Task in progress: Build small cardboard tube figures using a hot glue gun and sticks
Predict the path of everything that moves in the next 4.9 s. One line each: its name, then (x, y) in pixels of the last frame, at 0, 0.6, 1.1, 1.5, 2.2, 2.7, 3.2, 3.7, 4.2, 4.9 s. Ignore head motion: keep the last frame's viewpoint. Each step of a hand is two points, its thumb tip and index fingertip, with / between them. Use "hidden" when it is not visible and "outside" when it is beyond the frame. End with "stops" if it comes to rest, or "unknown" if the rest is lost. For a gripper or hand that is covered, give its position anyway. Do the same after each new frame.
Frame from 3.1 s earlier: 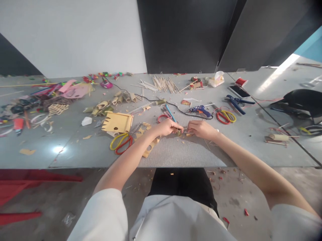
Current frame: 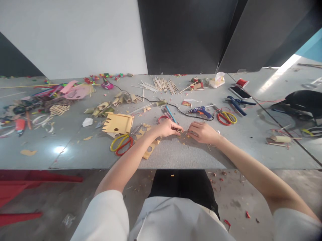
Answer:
right hand: (189, 134)/(188, 134) (191, 134)/(189, 135) (193, 133)/(193, 135) (194, 131)/(192, 133) (192, 133)/(191, 135) (194, 132)/(192, 136) (192, 132)/(191, 135) (197, 130)/(195, 133) (193, 131)/(191, 135) (197, 129)/(195, 132)

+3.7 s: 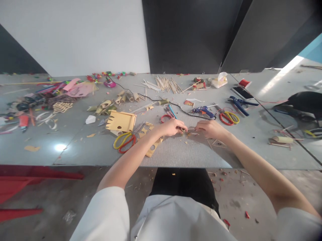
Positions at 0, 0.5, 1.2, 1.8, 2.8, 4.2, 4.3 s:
right hand: (199, 130)/(197, 133) (196, 130)/(193, 134) (199, 128)/(197, 132) (195, 133)/(187, 129) (194, 135)/(189, 131) (191, 132)/(191, 133) (191, 132)/(192, 133)

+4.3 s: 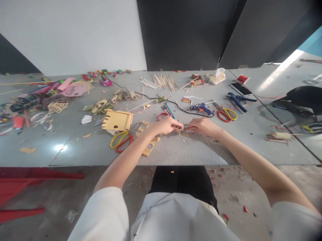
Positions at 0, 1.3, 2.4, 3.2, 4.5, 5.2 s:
right hand: (189, 129)/(190, 130) (189, 128)/(191, 129) (187, 136)/(179, 130) (190, 131)/(189, 133) (193, 131)/(191, 132) (188, 132)/(187, 133)

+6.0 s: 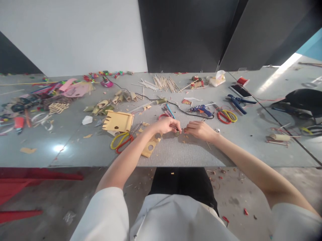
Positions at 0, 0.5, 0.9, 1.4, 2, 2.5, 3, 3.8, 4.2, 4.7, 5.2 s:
left hand: (173, 131)/(180, 133) (173, 131)/(180, 132) (171, 131)/(180, 133) (172, 131)/(180, 125) (178, 135)/(178, 130) stops
right hand: (187, 133)/(185, 133) (192, 129)/(190, 130) (191, 131)/(189, 132) (182, 131)/(177, 129) (180, 130)/(175, 130) (191, 132)/(191, 132) (188, 134)/(187, 135) stops

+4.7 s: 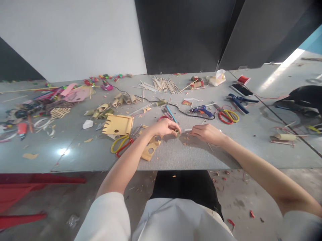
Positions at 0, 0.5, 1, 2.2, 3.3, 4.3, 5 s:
left hand: (177, 136)/(180, 134) (178, 136)/(179, 133) (181, 137)/(176, 132) (181, 136)/(176, 132) (180, 136)/(176, 131) (173, 133)/(180, 133) (170, 133)/(179, 134)

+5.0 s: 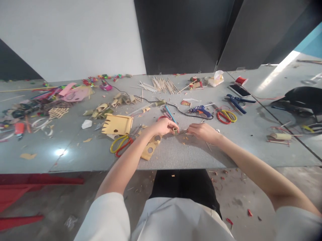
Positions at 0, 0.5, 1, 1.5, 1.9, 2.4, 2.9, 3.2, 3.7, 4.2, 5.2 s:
small cardboard tube: (175, 130) (175, 130) (175, 130) (168, 121) (171, 122) (169, 119) (170, 115) (168, 115) (165, 113) (166, 111) (175, 116)
thin metal craft tool: (185, 130) (186, 130) (187, 130) (188, 129) (190, 124) (182, 131) (178, 134) (177, 131) (188, 122) stops
blue hot glue gun: (200, 109) (200, 109) (200, 109) (200, 109) (200, 109) (200, 109) (200, 109) (200, 109) (200, 109) (200, 109) (196, 103)
left hand: (169, 133)/(178, 134) (171, 132)/(179, 134) (175, 130)/(179, 131) (173, 121)/(174, 121) (174, 124)/(176, 124) (172, 113)/(172, 112) (171, 116)/(169, 112) (169, 114)/(171, 109) (167, 110)/(167, 108) (171, 112)/(169, 108) (179, 120)/(176, 117)
right hand: (189, 133)/(190, 135) (191, 131)/(191, 133) (192, 130)/(193, 132) (192, 129)/(193, 130) (194, 125)/(194, 125) (182, 132)/(180, 132) (176, 135)/(174, 136) (177, 133)/(176, 134) (190, 120)/(188, 119) (201, 111)/(204, 109) (195, 112)/(200, 111)

